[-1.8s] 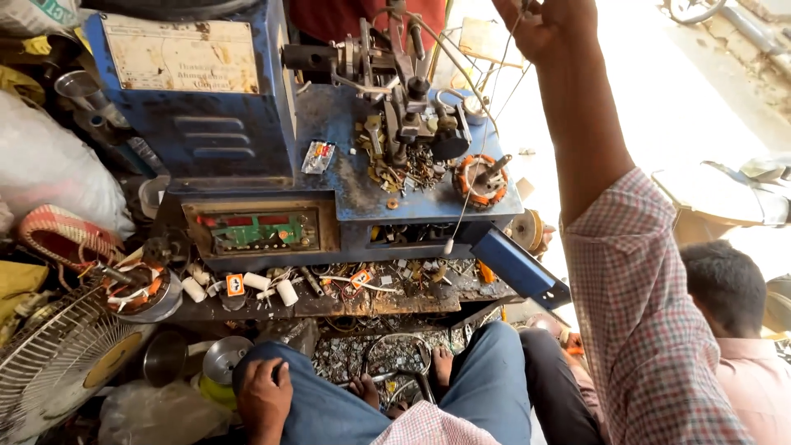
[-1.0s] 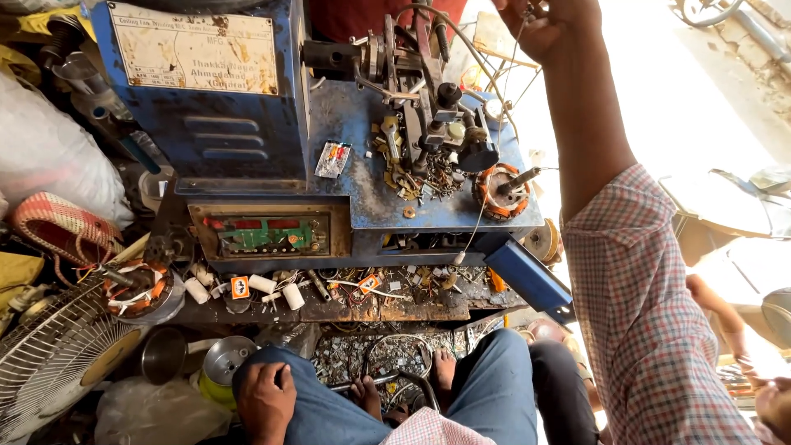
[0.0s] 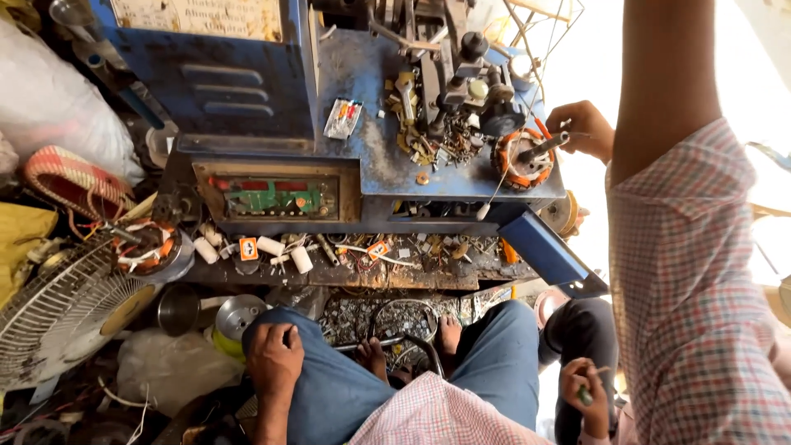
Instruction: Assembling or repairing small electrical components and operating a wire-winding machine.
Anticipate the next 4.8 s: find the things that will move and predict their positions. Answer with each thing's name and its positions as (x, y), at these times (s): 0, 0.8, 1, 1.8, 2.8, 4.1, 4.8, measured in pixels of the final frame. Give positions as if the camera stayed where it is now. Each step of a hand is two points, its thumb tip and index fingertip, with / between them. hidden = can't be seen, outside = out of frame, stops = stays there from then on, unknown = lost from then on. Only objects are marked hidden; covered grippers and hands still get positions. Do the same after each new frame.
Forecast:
left hand: (294, 329)/(288, 328) (388, 205)/(386, 191) (390, 118)/(393, 105) (385, 103)/(385, 94) (472, 293)/(471, 290) (404, 130)/(400, 126) (403, 130)/(398, 128)
right hand: (557, 151)/(559, 151) (463, 195)/(464, 179) (422, 181)/(428, 171) (541, 297)/(545, 289) (479, 262)/(461, 261) (461, 131)/(461, 124) (446, 132)/(450, 123)

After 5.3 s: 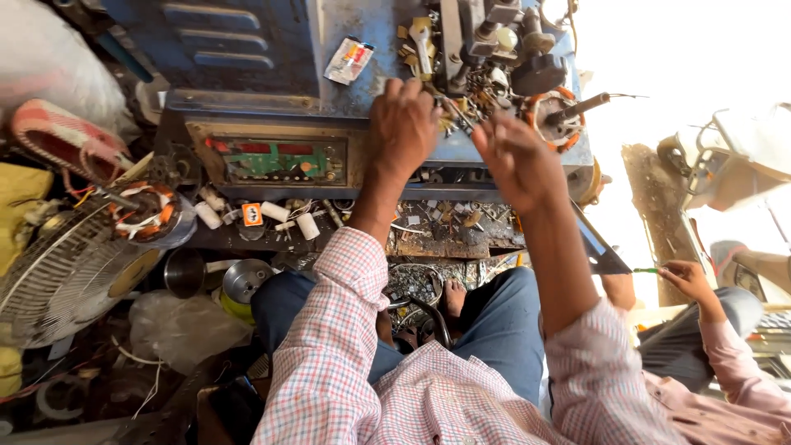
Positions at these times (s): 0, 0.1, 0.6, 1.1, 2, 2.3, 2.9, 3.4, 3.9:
small foil sachet, blue-yellow on one side and silver-red on the other: (350, 61) (350, 61) hidden hidden (319, 332) (318, 333) (330, 326) (425, 329) (414, 330)
left hand: (439, 110)/(425, 109) (449, 117)/(435, 112) (363, 59)/(355, 43) (362, 154)/(363, 148) (310, 330)/(305, 324) (309, 331)/(303, 324) (325, 320)/(322, 314) (420, 318)/(417, 310) (412, 308)/(413, 305)
right hand: (498, 132)/(493, 119) (486, 181)/(478, 170) (470, 303)/(463, 293) (477, 306)/(467, 296) (443, 208)/(438, 207) (451, 214)/(441, 215) (460, 245)/(451, 245) (435, 319)/(431, 317) (422, 317)/(430, 320)

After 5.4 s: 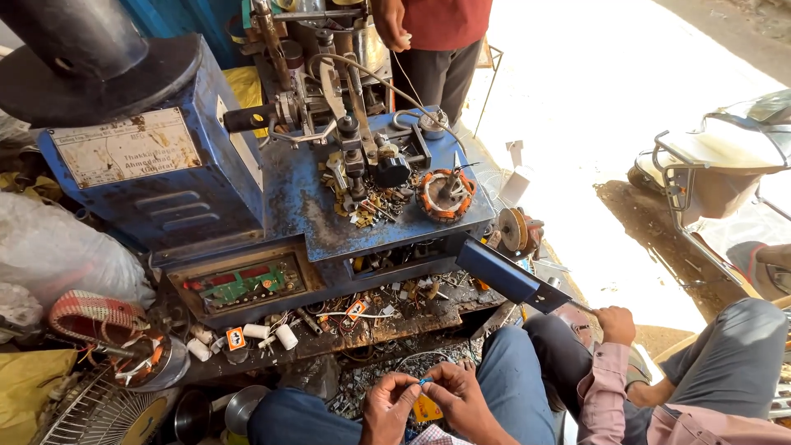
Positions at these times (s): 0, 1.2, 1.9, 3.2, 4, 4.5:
small foil sachet, blue-yellow on one side and silver-red on the other: (425, 400) (443, 417) (431, 406) (386, 310) (391, 237) (388, 221)
left hand: (416, 387)/(414, 385) (429, 401)/(424, 400) (420, 413)/(419, 405) (363, 302)/(360, 298) (405, 225)/(397, 225) (400, 217)/(395, 210)
right hand: (424, 387)/(426, 387) (435, 391)/(438, 399) (447, 398)/(446, 398) (427, 197)/(436, 194) (434, 215)/(437, 202) (420, 214)/(422, 204)

